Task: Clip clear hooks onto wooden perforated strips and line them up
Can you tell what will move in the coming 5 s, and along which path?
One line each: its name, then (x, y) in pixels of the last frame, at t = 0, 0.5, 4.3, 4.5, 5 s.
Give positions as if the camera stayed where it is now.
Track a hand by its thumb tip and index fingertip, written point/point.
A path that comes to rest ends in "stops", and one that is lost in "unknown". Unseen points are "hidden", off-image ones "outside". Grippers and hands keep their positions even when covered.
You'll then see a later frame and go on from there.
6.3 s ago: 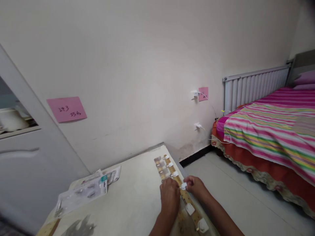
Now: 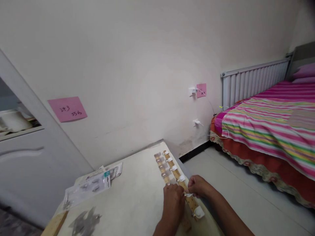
perforated wooden strip: (57, 224) (57, 224) hidden hidden outside
white plastic hook: (188, 195) (189, 195) (187, 216) stops
left hand: (182, 195)/(185, 195) (165, 199)/(168, 197) unknown

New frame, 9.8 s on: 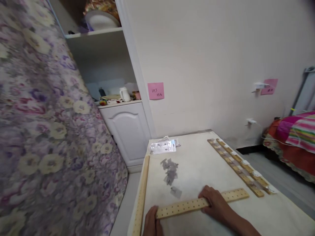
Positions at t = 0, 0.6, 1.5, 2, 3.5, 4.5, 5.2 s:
perforated wooden strip: (202, 203) (203, 204) (205, 204) (206, 205) (200, 208) (198, 209) (201, 207)
clear adhesive hook: (176, 192) (176, 192) (175, 195) (172, 196) (159, 216) stops
right hand: (207, 210)/(201, 202) (206, 209)/(201, 204) (180, 199)/(179, 193) (178, 196)/(176, 195) (159, 207)/(156, 208) (163, 213)/(157, 207) (162, 215)/(157, 207)

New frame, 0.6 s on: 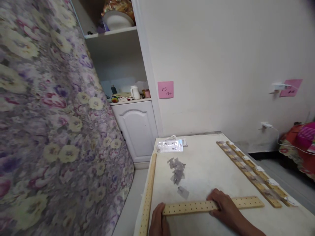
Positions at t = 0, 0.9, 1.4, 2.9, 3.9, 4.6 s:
perforated wooden strip: (212, 206) (213, 207) (215, 208) (208, 210) (207, 210) (210, 209)
clear adhesive hook: (183, 192) (182, 194) (179, 194) (166, 212) stops
left hand: (162, 217)/(163, 206) (160, 218)/(160, 207) (160, 218)/(161, 208) (164, 219)/(165, 216) stops
right hand: (215, 212)/(210, 206) (187, 198)/(186, 192) (186, 195)/(183, 194) (167, 204)/(163, 204) (171, 210)/(164, 204) (169, 212)/(164, 204)

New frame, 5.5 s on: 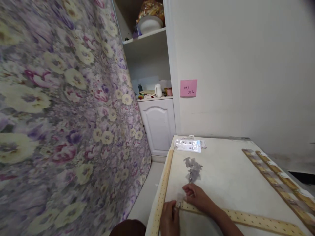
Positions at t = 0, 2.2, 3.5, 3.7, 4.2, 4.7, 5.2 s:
perforated wooden strip: (235, 217) (220, 213) (226, 214) stops
clear adhesive hook: (180, 201) (177, 194) stops
clear adhesive hook: hidden (196, 175) (195, 202) (195, 204) (196, 209) (194, 205) (189, 197)
left hand: (177, 207)/(177, 203) (172, 205)/(168, 195) (195, 205)/(193, 211) (193, 205)/(192, 212) (196, 211)/(194, 218) (190, 208)/(189, 214) (188, 203)/(188, 210)
right hand: (188, 201)/(184, 191) (196, 176)/(197, 180) (198, 210)/(203, 214) (198, 211)/(201, 215) (199, 212)/(203, 218) (196, 199)/(195, 204) (191, 193)/(188, 193)

